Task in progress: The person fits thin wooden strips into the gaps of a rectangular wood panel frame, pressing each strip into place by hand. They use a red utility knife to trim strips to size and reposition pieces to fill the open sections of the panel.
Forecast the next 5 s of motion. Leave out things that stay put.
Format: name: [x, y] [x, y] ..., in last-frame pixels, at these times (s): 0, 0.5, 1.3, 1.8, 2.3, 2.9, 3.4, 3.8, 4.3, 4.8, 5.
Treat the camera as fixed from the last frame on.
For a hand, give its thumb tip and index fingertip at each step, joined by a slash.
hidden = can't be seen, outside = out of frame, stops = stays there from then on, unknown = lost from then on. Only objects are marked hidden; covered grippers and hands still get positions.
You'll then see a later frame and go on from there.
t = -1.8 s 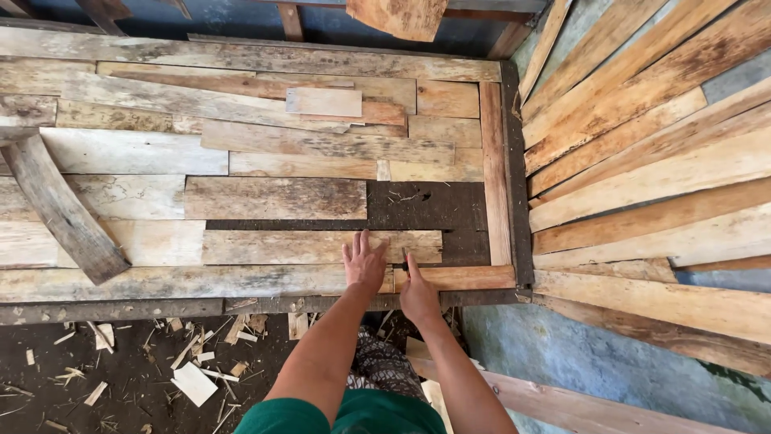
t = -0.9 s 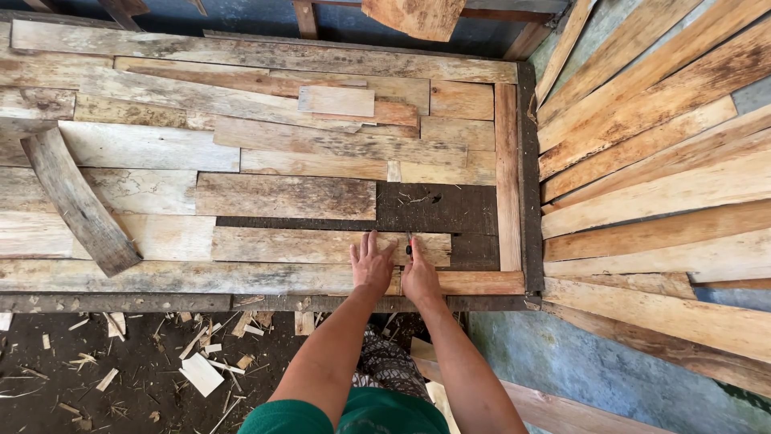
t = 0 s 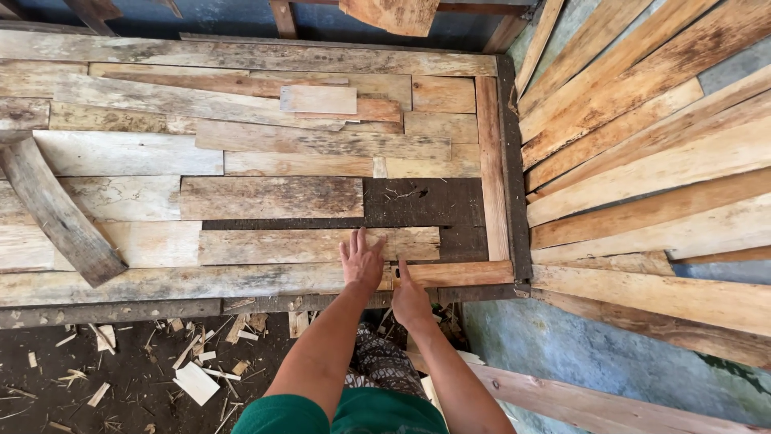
red utility knife: [398, 271] [398, 278] [397, 242] [396, 241] [396, 241] [396, 261] [402, 254] [398, 242] stops
right hand: [397, 290]/[405, 258] [399, 296]/[405, 267] [400, 257]/[406, 227] [398, 256]/[406, 228] [398, 256]/[405, 227] [396, 274]/[405, 243] [404, 267]/[408, 238] [399, 257]/[406, 228] stops

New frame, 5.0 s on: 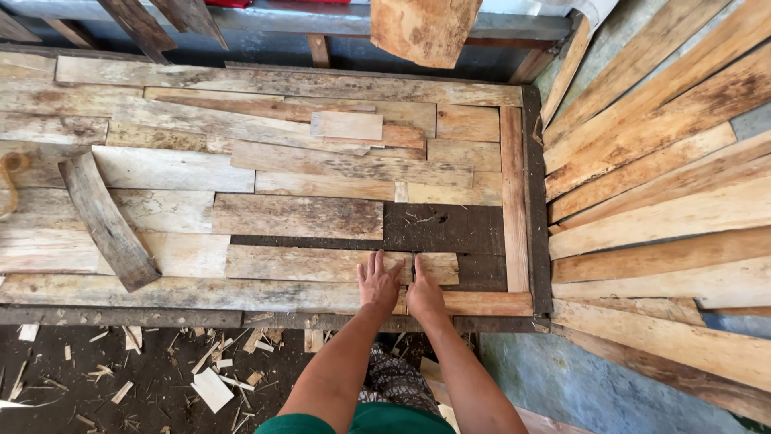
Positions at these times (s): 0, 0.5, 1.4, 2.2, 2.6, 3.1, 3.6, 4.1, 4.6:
red utility knife: [414, 269] [414, 276] [450, 253] [431, 318] [443, 286] [421, 275] [424, 260] [395, 237] [382, 234]
left hand: [398, 284]/[402, 259] [396, 281]/[400, 259] [394, 282]/[399, 260] [379, 286]/[388, 266] [359, 289]/[351, 262] [360, 291]/[347, 264] [330, 277]/[320, 256] [281, 257]/[270, 231] [268, 256]/[262, 228]
right hand: [412, 281]/[421, 252] [413, 290]/[424, 263] [445, 261]/[450, 258] [426, 329]/[424, 326] [436, 297]/[437, 292] [417, 286]/[420, 277] [420, 268]/[422, 262] [386, 246]/[392, 239] [375, 241]/[383, 229]

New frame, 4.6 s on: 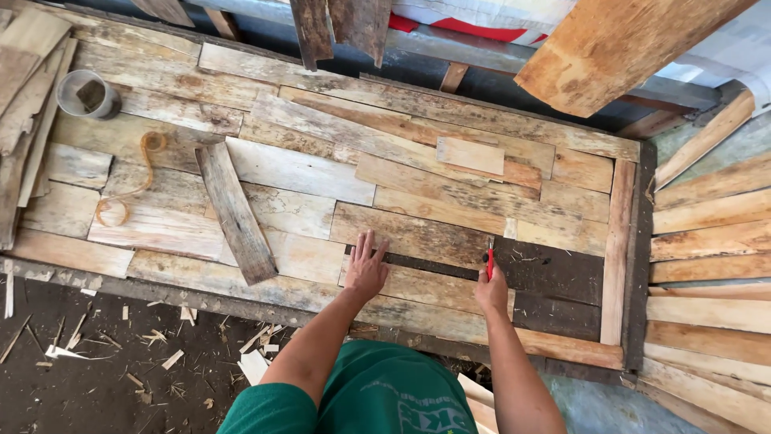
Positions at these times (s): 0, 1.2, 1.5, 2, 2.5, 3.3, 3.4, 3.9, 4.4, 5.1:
red utility knife: [489, 263] [495, 264] [496, 266] [495, 262] [496, 262] [498, 262] [499, 263] [479, 261] [510, 255] [462, 242]
left hand: [387, 265]/[385, 238] [422, 255]/[429, 230] [425, 255]/[433, 233] [430, 261]/[435, 229] [431, 259]/[431, 228] [440, 257]/[444, 230] stops
right hand: [482, 268]/[489, 258] [486, 269]/[490, 264] [488, 269]/[491, 263] [487, 268]/[489, 262] [488, 266]/[491, 262] [491, 267]/[493, 261] [491, 266]/[493, 260] [484, 272]/[489, 254] [502, 258]/[507, 250] [459, 258]/[471, 233]

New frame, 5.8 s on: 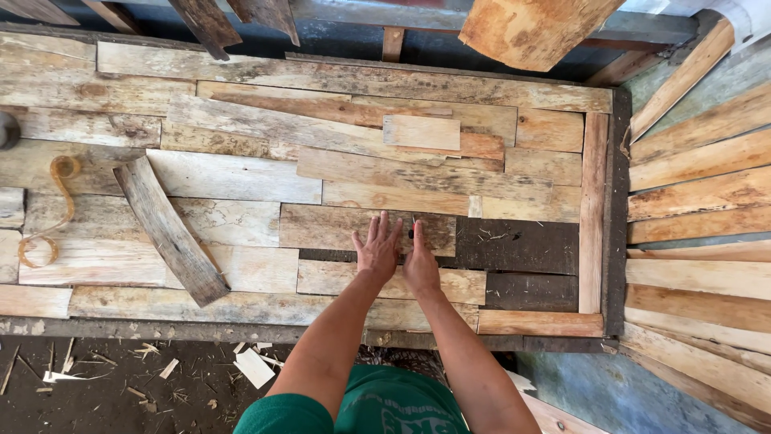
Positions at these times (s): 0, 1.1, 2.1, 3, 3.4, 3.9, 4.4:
red utility knife: [412, 233] [410, 252] [414, 235] [412, 231] [410, 240] [412, 271] [418, 266]
right hand: [410, 249]/[422, 218] [407, 273]/[419, 239] [411, 249]/[423, 221] [410, 244]/[421, 215] [410, 252]/[420, 224] [411, 291]/[422, 262] [418, 283]/[430, 258]

